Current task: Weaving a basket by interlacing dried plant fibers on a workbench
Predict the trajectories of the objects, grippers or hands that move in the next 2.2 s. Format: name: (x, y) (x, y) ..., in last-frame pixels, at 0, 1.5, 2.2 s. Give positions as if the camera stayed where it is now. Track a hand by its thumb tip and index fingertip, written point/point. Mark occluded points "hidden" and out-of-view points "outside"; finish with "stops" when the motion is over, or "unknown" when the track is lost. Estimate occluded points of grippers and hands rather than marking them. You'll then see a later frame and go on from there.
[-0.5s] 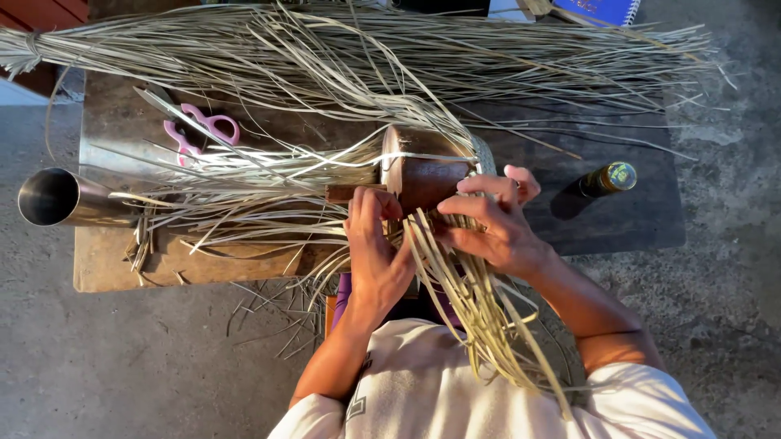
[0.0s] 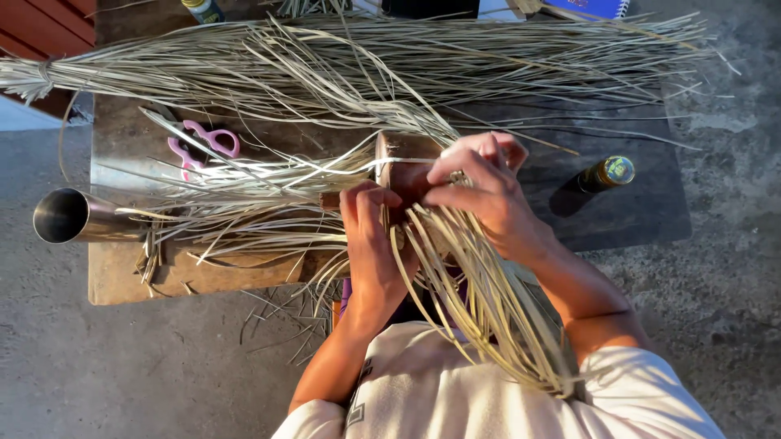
partly woven fiber basket on a wooden mold: (425, 195) (439, 188) (436, 189)
left hand: (413, 239)/(394, 213) (430, 213)/(416, 192) (436, 209)/(426, 184)
right hand: (430, 205)/(423, 201) (444, 185)/(436, 180) (445, 191)/(445, 184)

